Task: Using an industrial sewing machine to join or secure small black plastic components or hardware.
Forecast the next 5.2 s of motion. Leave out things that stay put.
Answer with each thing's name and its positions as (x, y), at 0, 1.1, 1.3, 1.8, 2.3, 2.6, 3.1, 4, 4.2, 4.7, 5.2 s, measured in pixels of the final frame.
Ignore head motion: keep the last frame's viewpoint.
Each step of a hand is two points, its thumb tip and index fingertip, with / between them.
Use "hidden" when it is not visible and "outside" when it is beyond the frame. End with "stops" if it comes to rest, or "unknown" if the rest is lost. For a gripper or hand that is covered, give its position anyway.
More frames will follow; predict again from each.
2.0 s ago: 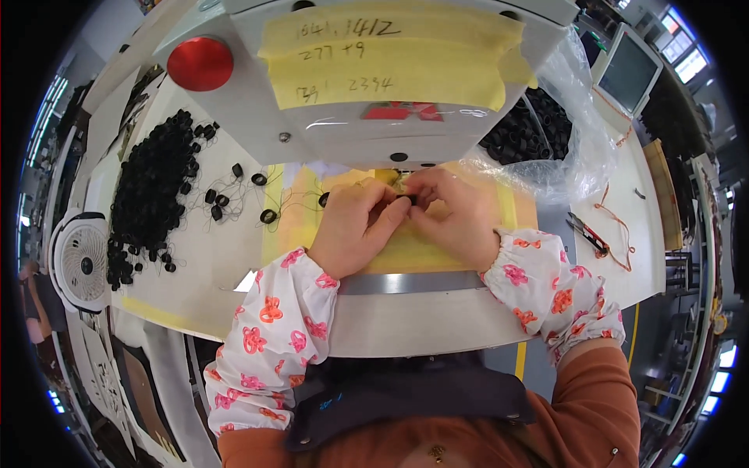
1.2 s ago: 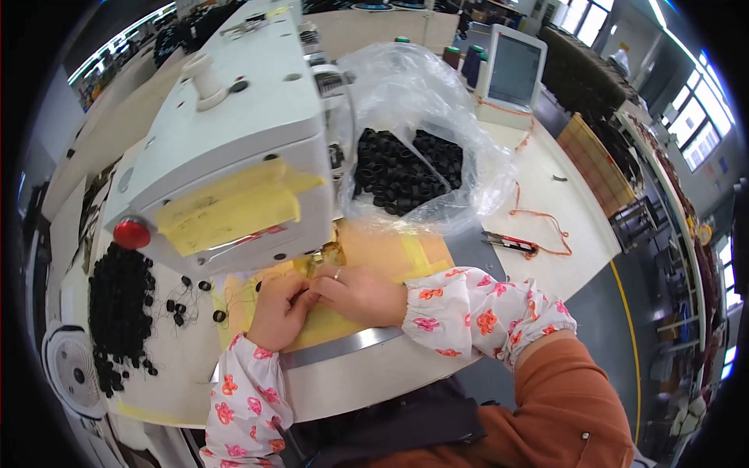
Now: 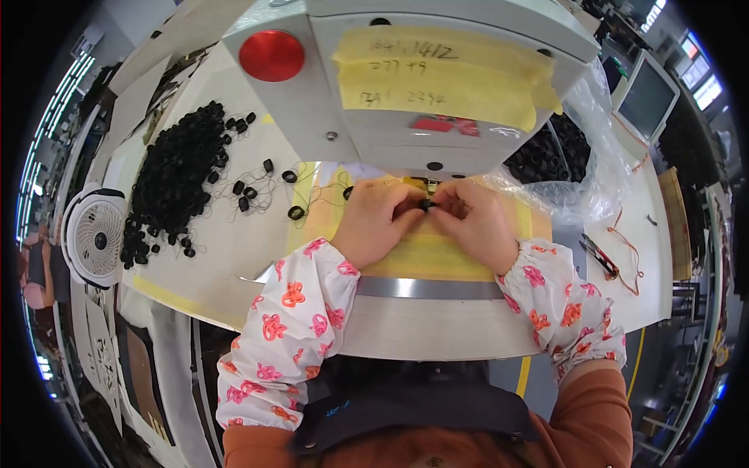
small black loop: (425, 205) (431, 195) (433, 197) (428, 194) (432, 191) (423, 193) (430, 218) (430, 195) (432, 196) (433, 196) (427, 194)
left hand: (422, 212)/(420, 204) (419, 192)/(413, 190) (420, 194)/(416, 192) (419, 193)/(409, 190) (420, 189)/(411, 187) (407, 197)/(405, 186) (413, 221)/(424, 210) (421, 202)/(403, 204) (421, 198)/(411, 199) (419, 191)/(415, 186) (414, 191)/(412, 189)
right hand: (436, 211)/(441, 201) (447, 190)/(451, 189) (449, 193)/(455, 191) (447, 189)/(452, 188) (449, 190)/(455, 190) (437, 195)/(447, 192) (424, 229)/(432, 223) (446, 200)/(453, 197) (449, 196)/(453, 192) stops

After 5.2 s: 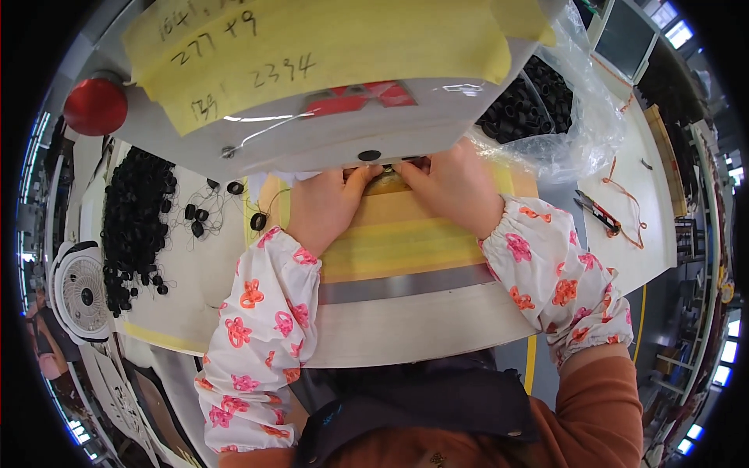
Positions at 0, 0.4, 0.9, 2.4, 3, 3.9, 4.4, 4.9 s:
small black loop: (387, 168) (394, 163) (392, 169) (300, 204) stops
left hand: (372, 168)/(370, 165) (375, 167)/(368, 164) (372, 183)/(358, 189) (393, 199)/(386, 189) (400, 199)/(386, 190) (397, 193)/(390, 188) (402, 191)/(394, 190) (409, 192)/(403, 190)
right hand: (409, 163)/(417, 162) (405, 161)/(412, 157) (409, 161)/(419, 159) (413, 193)/(408, 182) (414, 202)/(405, 191) (404, 200)/(404, 191) (524, 307)/(559, 290) unknown

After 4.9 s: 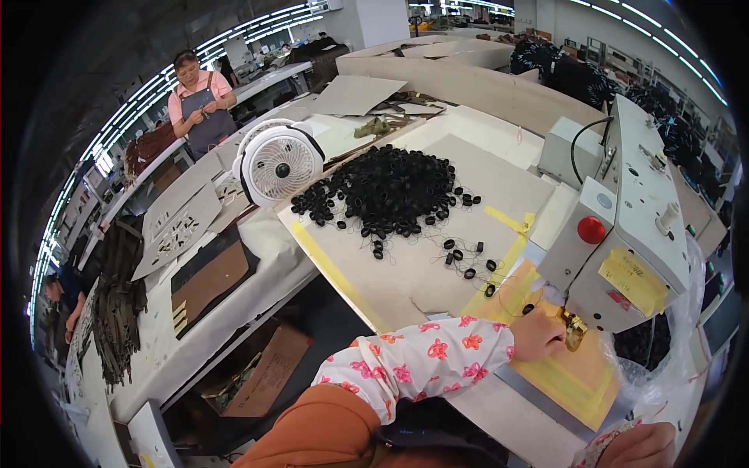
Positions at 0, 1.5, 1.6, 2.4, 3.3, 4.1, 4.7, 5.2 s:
left hand: (560, 346)/(557, 343) (559, 324)/(557, 317) (560, 323)/(557, 317) (559, 319)/(555, 315) (559, 324)/(554, 316) (557, 350)/(557, 352) (554, 330)/(557, 323) (557, 328)/(550, 324)

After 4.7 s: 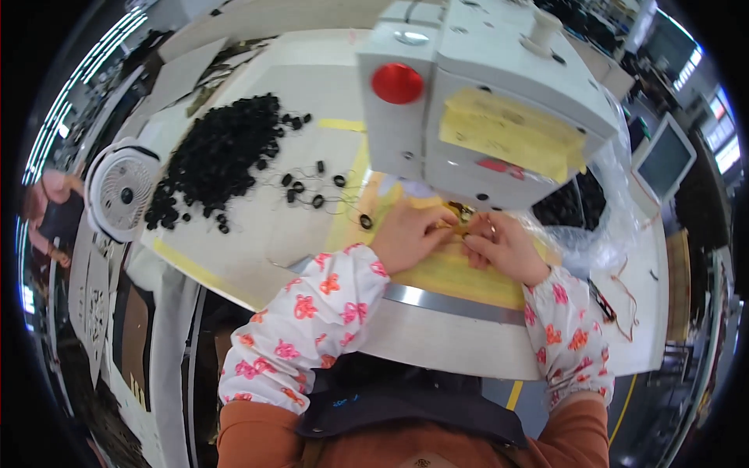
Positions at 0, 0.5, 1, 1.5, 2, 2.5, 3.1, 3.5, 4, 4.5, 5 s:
small black loop: hidden (465, 222) (472, 220) (470, 223) (470, 222) (467, 217) (394, 215) stops
small black loop: hidden hidden hidden hidden hidden hidden hidden hidden hidden (460, 236) (437, 239)
left hand: (450, 230)/(450, 220) (453, 226)/(443, 224) (460, 220)/(435, 228) (453, 219)/(447, 219) (453, 218)/(445, 216) (446, 217)/(426, 224) (337, 207)/(327, 221) (442, 230)/(441, 199) (444, 230)/(440, 223) (452, 242)/(454, 229) (451, 248)/(447, 241)
right hand: (469, 238)/(471, 234) (470, 228)/(476, 222) (478, 224)/(485, 224) (478, 224)/(485, 222) (476, 224)/(484, 223) (470, 220)/(478, 219) (522, 182)/(532, 180) (532, 182)/(535, 177) (462, 254)/(457, 242) (465, 246)/(471, 234) (456, 254)/(452, 233)

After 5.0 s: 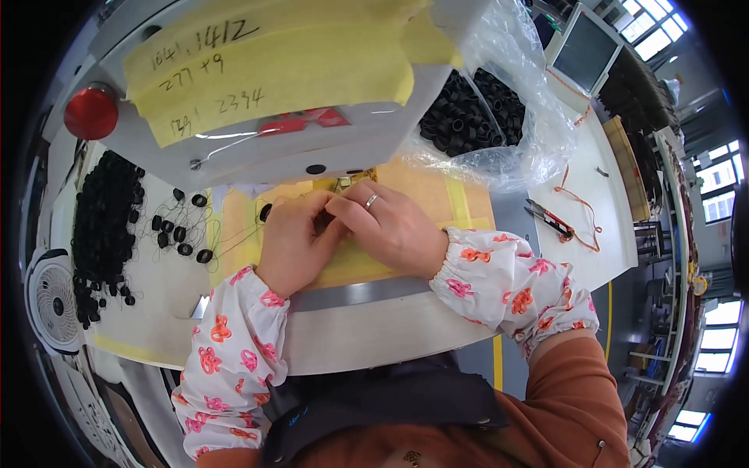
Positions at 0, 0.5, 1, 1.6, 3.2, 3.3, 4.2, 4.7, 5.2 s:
small black loop: (324, 218) (320, 224) (350, 191) (348, 183) (355, 178) (357, 178) (357, 202) (348, 181) (348, 186)
left hand: (346, 221)/(339, 214) (337, 228)/(331, 225) (343, 199)/(338, 185) (339, 186)/(333, 180) (317, 191)/(305, 194) (315, 197)/(305, 197) (334, 202)/(335, 192) (343, 191)/(330, 191) (344, 183)/(328, 192)
right hand: (353, 226)/(336, 206) (349, 236)/(347, 225) (363, 199)/(368, 184) (365, 182)/(368, 177) (350, 181)/(363, 176) (347, 184)/(361, 179) (365, 212)/(373, 203) (366, 185)/(372, 178) (367, 181)/(374, 178)

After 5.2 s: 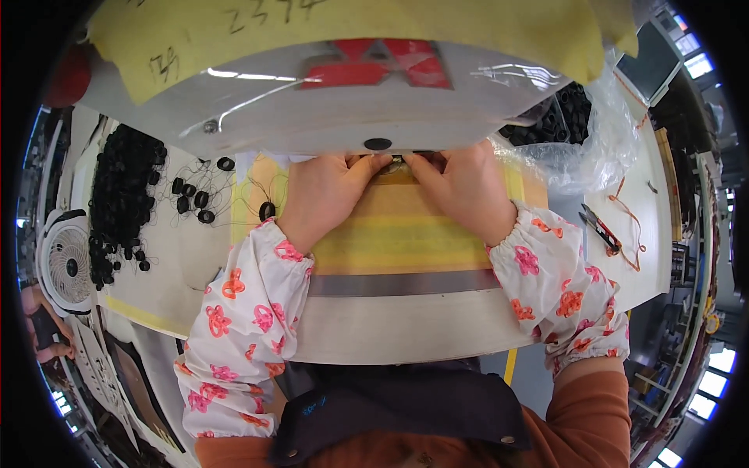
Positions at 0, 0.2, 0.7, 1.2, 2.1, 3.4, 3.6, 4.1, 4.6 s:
small black loop: (397, 159) (398, 158) (397, 158) (406, 151) (268, 187) (271, 180) stops
left hand: (391, 154)/(370, 162) (385, 155)/(373, 154) (379, 155)/(373, 152) (395, 150)/(367, 167) (286, 172)/(281, 174) (363, 158)/(352, 153) (372, 161)/(363, 154) (376, 158)/(365, 146) (386, 184)/(384, 169)
right hand: (417, 155)/(425, 153) (419, 153)/(429, 150) (414, 152)/(426, 150) (420, 146)/(431, 148) (444, 136)/(451, 140) (478, 93)/(481, 82) (473, 86)/(472, 74) (425, 162)/(415, 149) (420, 175)/(410, 160)

